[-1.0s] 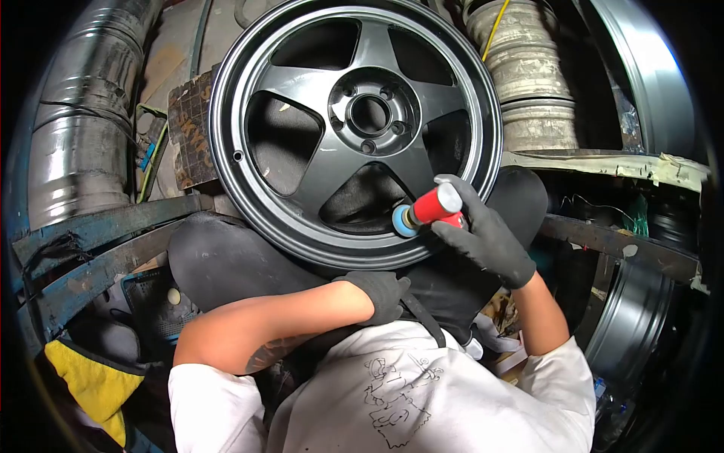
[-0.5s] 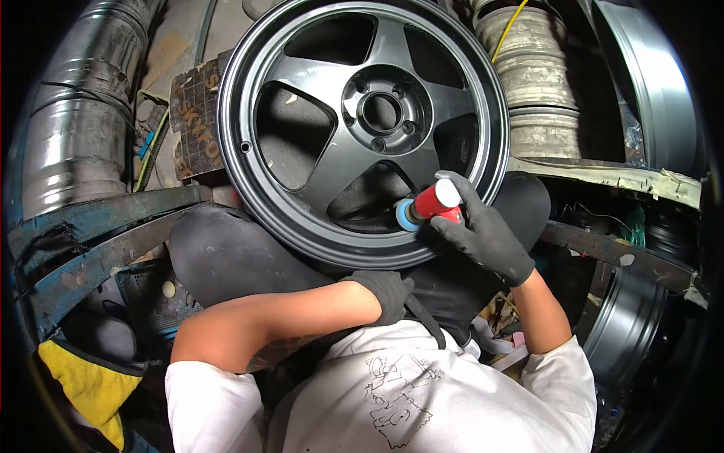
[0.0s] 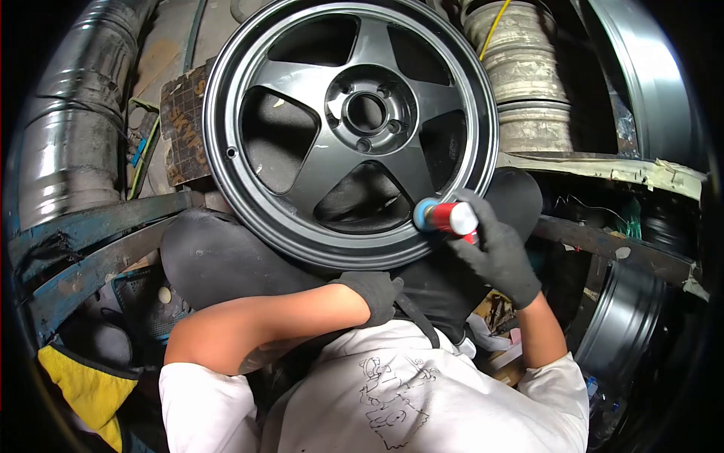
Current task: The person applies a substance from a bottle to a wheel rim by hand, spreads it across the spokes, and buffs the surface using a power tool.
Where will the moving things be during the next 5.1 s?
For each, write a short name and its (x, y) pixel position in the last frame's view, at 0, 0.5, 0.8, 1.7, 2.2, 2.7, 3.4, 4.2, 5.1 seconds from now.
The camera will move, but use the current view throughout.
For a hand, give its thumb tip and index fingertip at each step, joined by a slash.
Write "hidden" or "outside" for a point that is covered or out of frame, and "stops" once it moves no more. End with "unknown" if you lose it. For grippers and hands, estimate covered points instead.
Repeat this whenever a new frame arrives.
small red pneumatic polisher: (451, 217) (466, 215) (412, 233) (414, 263) (528, 218) (520, 224) (528, 212) (548, 231) (548, 240)
yellow air hose: hidden hidden hidden hidden (490, 325) (511, 322) (482, 331) (460, 339) (485, 354)
left hand: (389, 311)/(392, 285) (390, 310)/(393, 283) (387, 307)/(390, 287) (397, 302)/(403, 288) (450, 288)/(465, 268) (427, 288)/(436, 249) (458, 290)/(463, 258) (483, 276)/(476, 275) (491, 292)/(489, 305)
right hand: (451, 243)/(458, 191) (460, 239)/(470, 188) (419, 257)/(425, 205) (418, 290)/(420, 238) (523, 235)/(530, 201) (541, 256)/(522, 196) (535, 249)/(523, 195) (533, 253)/(522, 221) (540, 269)/(520, 235)

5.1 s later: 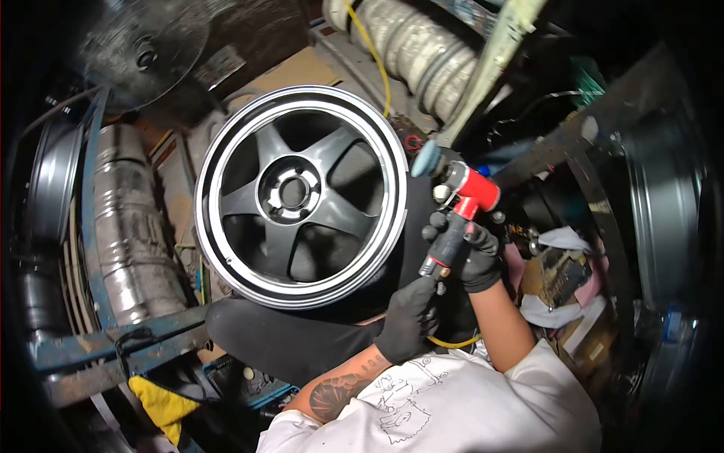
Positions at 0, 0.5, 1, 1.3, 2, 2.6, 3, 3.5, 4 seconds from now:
small red pneumatic polisher: (471, 193) (467, 197) (478, 204) (517, 179) (595, 291) hidden hidden hidden hidden
yellow air hose: (450, 344) (453, 367) (443, 338) (445, 349) (389, 357) (369, 364) (347, 403) (350, 346) (433, 315)
large power buffer with cream pad: hidden hidden hidden hidden hidden (614, 274) (595, 247) (577, 225) hidden
left hand: (426, 279)/(440, 292) (404, 287)/(429, 303) (420, 274)/(427, 292) (400, 269)/(420, 287) (258, 289)/(265, 287) (206, 326)/(209, 317) (172, 398)/(169, 384) (223, 336)/(208, 314) (388, 298)/(368, 276)
right hand: (475, 228)/(439, 208) (485, 244)/(465, 202) (470, 235)/(467, 192) (509, 206)/(494, 185) (593, 292)/(597, 290) (569, 267)/(571, 250) (500, 349)/(489, 328) (498, 207)/(498, 197) (452, 261)/(454, 256)

